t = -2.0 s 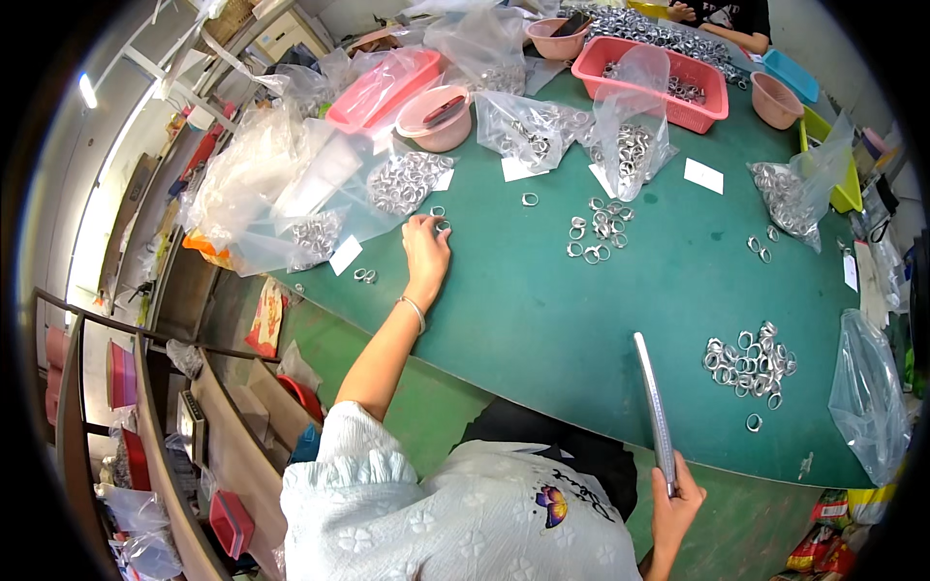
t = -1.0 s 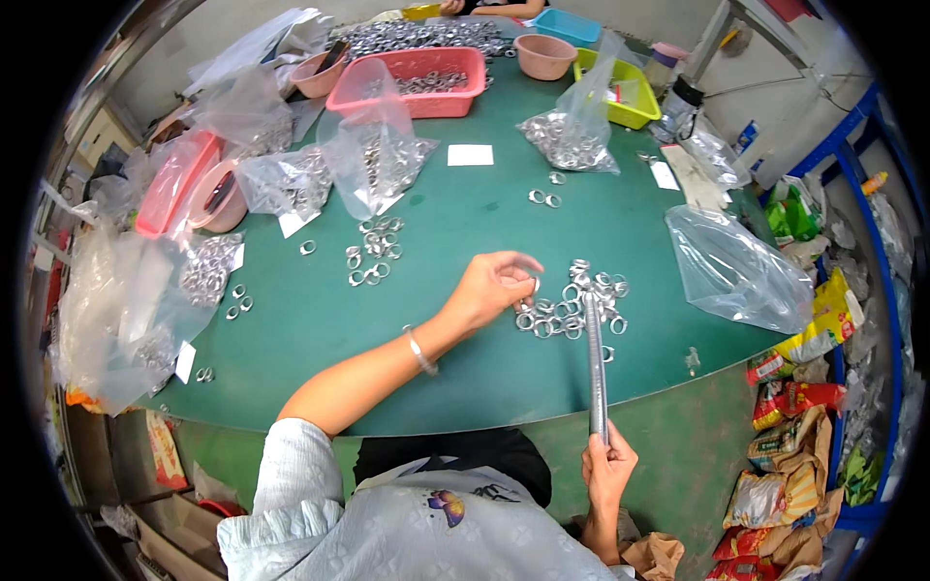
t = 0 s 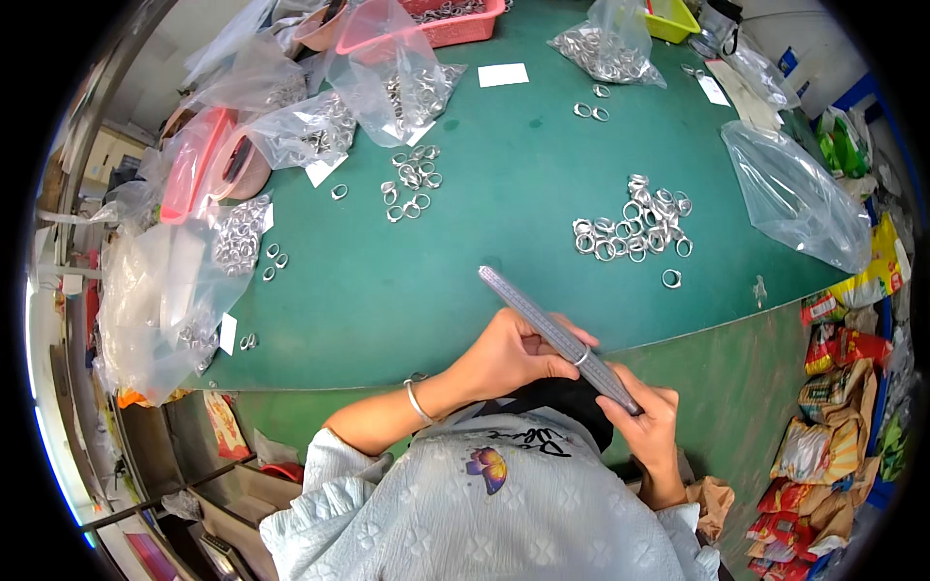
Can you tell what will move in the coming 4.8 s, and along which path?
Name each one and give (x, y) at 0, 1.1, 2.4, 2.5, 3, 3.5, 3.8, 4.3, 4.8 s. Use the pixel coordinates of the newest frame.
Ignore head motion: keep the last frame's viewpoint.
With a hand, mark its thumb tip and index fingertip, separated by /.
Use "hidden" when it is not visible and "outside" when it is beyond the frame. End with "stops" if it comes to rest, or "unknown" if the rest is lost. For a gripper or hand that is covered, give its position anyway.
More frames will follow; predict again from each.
tapered metal ring sizing stick: (561, 340) (557, 318) (574, 319) (574, 316) (676, 283) (689, 289) (652, 289) (590, 326) (585, 334)
silver ring: (581, 356) (572, 330) (345, 213) (336, 207) stops
silver ring: hidden hidden hidden hidden hidden (618, 191) (578, 215) (541, 245) (583, 330)
left hand: (579, 379)/(590, 344) (569, 339)/(578, 320) (360, 217)/(347, 203) (350, 212)/(331, 196) (569, 241)/(580, 213) (610, 191)/(616, 183) (563, 215)/(567, 212) (537, 254)/(545, 235) (580, 344)/(590, 321)
right hand: (600, 399)/(611, 365) (592, 385)/(603, 352) (603, 385)/(595, 369) (603, 382)/(596, 367) (666, 363)/(664, 341) (676, 364)/(673, 342) (651, 365)/(652, 341) (609, 390)/(616, 364) (609, 398)/(619, 370)

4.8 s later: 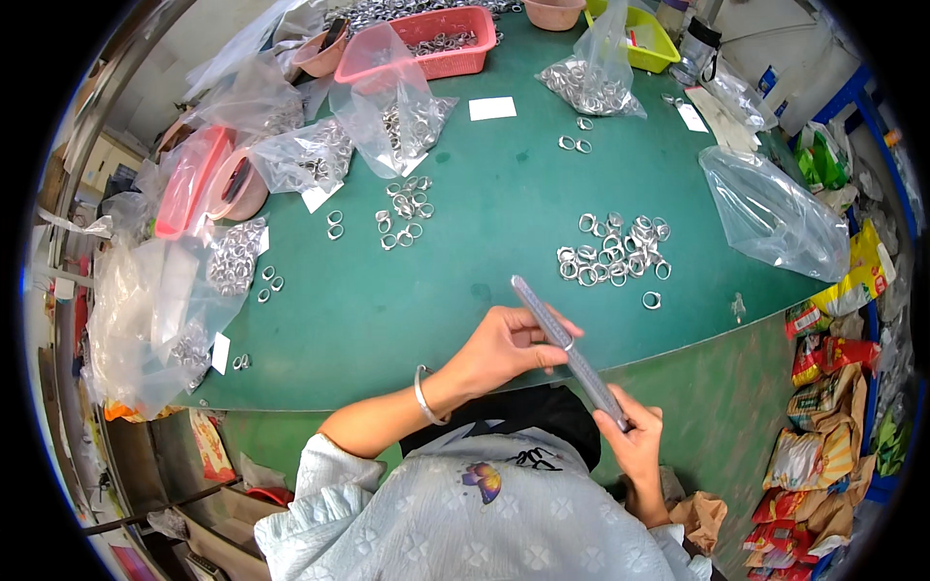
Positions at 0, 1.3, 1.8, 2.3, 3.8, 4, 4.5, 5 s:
tapered metal ring sizing stick: (571, 353) (555, 357) (552, 354) (561, 336) (635, 313) (601, 321) (566, 345) (543, 358)
silver ring: (570, 346) (553, 353) (430, 258) (326, 292) (283, 298) stops
silver ring: hidden hidden hidden hidden (572, 223) (516, 230) (513, 286) (559, 377)
left hand: (567, 360)/(576, 339) (551, 363)/(559, 339) (438, 261)/(448, 245) (339, 292)/(325, 280) (573, 220)/(576, 210) (518, 234)/(527, 225) (508, 292)/(517, 268) (555, 392)/(573, 350)
right hand: (596, 413)/(605, 386) (577, 422)/(590, 389) (577, 418)/(578, 392) (583, 398)/(583, 373) (629, 382)/(631, 361) (608, 391)/(611, 365) (586, 412)/(592, 384) (574, 425)/(586, 388)

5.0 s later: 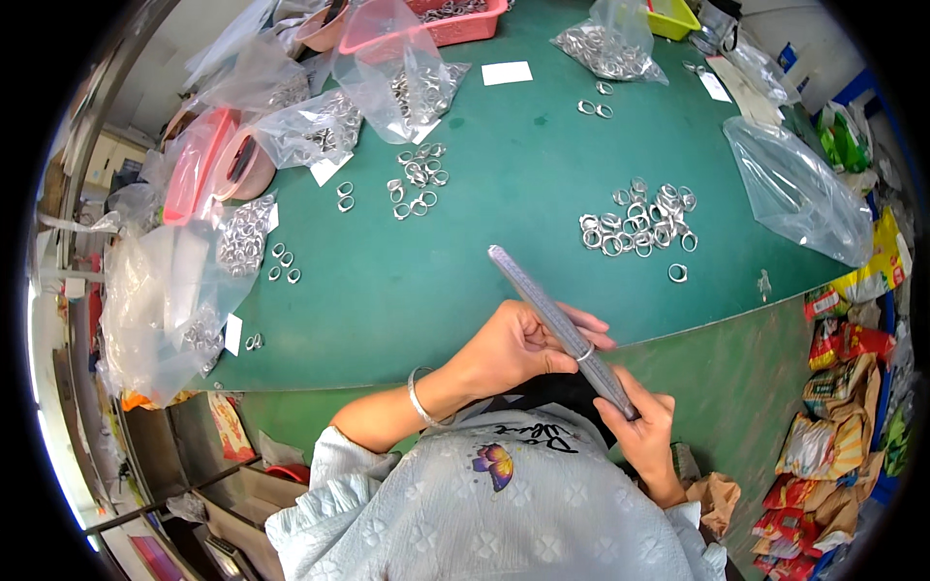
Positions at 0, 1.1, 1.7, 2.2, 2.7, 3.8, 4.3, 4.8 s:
tapered metal ring sizing stick: (565, 333) (547, 338) (558, 325) (572, 326) (576, 318) (654, 294) (595, 325) (578, 339)
silver ring: (584, 354) (574, 355) (495, 249) (478, 239) (387, 244) (346, 210) stops
silver ring: hidden hidden hidden hidden hidden (589, 222) (541, 255) (571, 335)
left hand: (579, 370)/(598, 325) (574, 372)/(583, 326) (490, 256)/(478, 216) (488, 244)/(488, 224) (400, 249)/(396, 233) (586, 234)/(588, 223) (533, 270)/(538, 236) (568, 351)/(578, 321)
right hand: (597, 404)/(610, 365) (586, 402)/(601, 362) (593, 385)/(608, 351) (600, 384)/(608, 354) (601, 376)/(609, 349) (648, 362)/(659, 338) (617, 388)/(627, 358) (614, 399)/(626, 365)

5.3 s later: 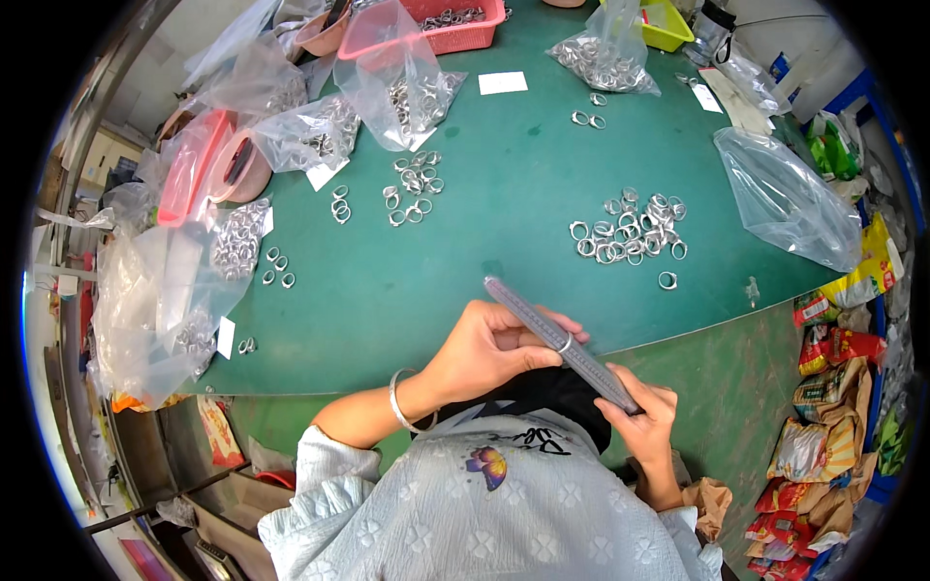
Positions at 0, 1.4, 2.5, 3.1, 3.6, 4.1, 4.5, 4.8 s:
tapered metal ring sizing stick: (562, 344) (561, 344) (565, 335) (632, 290) (656, 292) (601, 326) (581, 332) (571, 340)
silver ring: (565, 343) (532, 299) (419, 225) (414, 212) stops
silver ring: hidden hidden hidden hidden (603, 195) (552, 254) (573, 319) (567, 330)
left hand: (555, 356)/(571, 331) (519, 311)/(542, 287) (433, 231)/(424, 217) (523, 228)/(528, 198) (598, 206)/(597, 199) (540, 265)/(538, 242) (570, 326)/(573, 295) (566, 347)/(574, 318)
right hand: (595, 403)/(612, 365) (608, 428)/(617, 364) (601, 396)/(606, 368) (640, 370)/(643, 344) (657, 368)/(659, 344) (625, 392)/(631, 364) (612, 400)/(624, 368) (606, 409)/(621, 372)

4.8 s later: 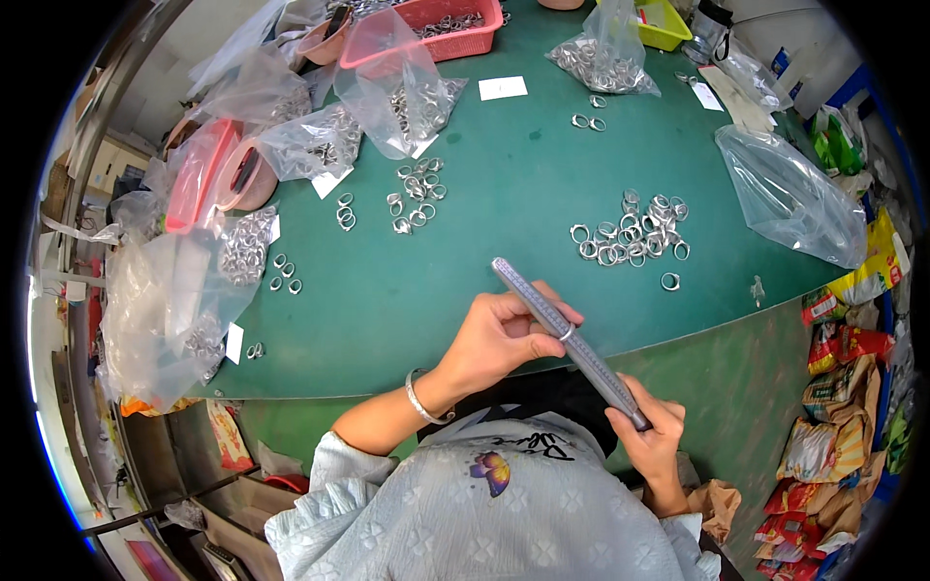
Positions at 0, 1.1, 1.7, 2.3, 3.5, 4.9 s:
tapered metal ring sizing stick: (573, 343) (552, 329) (576, 331) (657, 292) (573, 337) (563, 348)
silver ring: (567, 333) (534, 302) (427, 211) hidden hidden hidden
silver ring: hidden hidden hidden (578, 233) (586, 340) (570, 340)
left hand: (566, 349)/(574, 321) (522, 301)/(532, 276) (432, 220)/(429, 198) (482, 216)/(490, 187) (581, 359)/(592, 330) (558, 361)/(569, 334)
right hand: (608, 411)/(623, 374) (599, 408)/(612, 357) (610, 393)/(618, 359) (661, 373)/(670, 347) (614, 403)/(627, 362) (606, 418)/(622, 371)

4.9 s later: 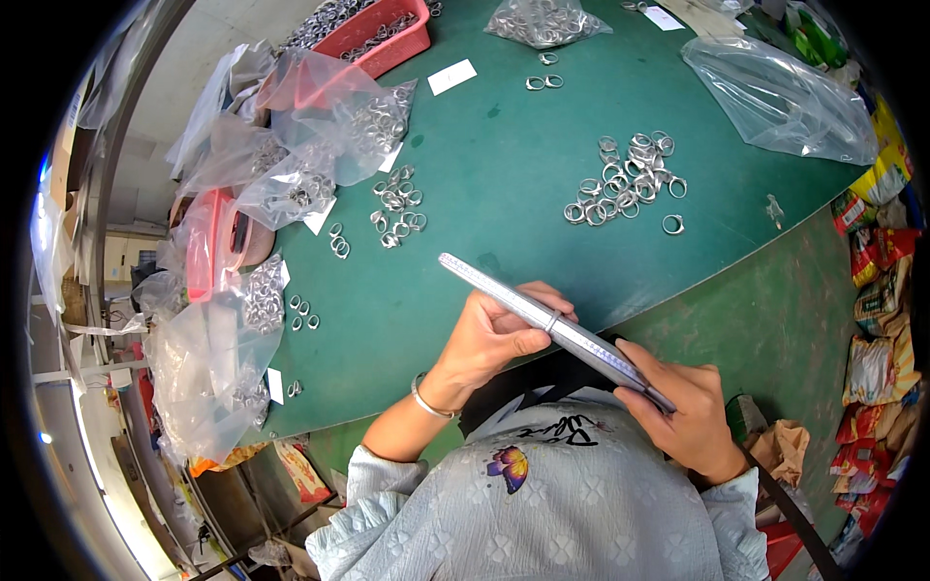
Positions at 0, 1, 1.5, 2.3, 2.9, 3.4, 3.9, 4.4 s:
tapered metal ring sizing stick: (558, 327) (559, 285) (585, 281) (574, 276) (655, 226) (647, 241) (609, 284) (592, 294)
silver ring: (552, 321) (532, 298) (380, 294) (332, 321) (300, 335) stops
silver ring: hidden hidden hidden hidden hidden (549, 211) (481, 233) (531, 269)
left hand: (550, 343)/(564, 310) (532, 293)/(541, 271) (402, 291)/(392, 276) (345, 318)/(332, 313) (499, 232)/(491, 204) (547, 218)/(549, 200) (465, 235)/(491, 216) (511, 270)/(533, 256)
right hand: (622, 392)/(627, 339) (612, 353)/(615, 319) (631, 335)/(629, 314) (618, 336)/(618, 314) (673, 310)/(671, 287) (671, 319)/(670, 296) (648, 353)/(650, 322) (635, 364)/(640, 328)

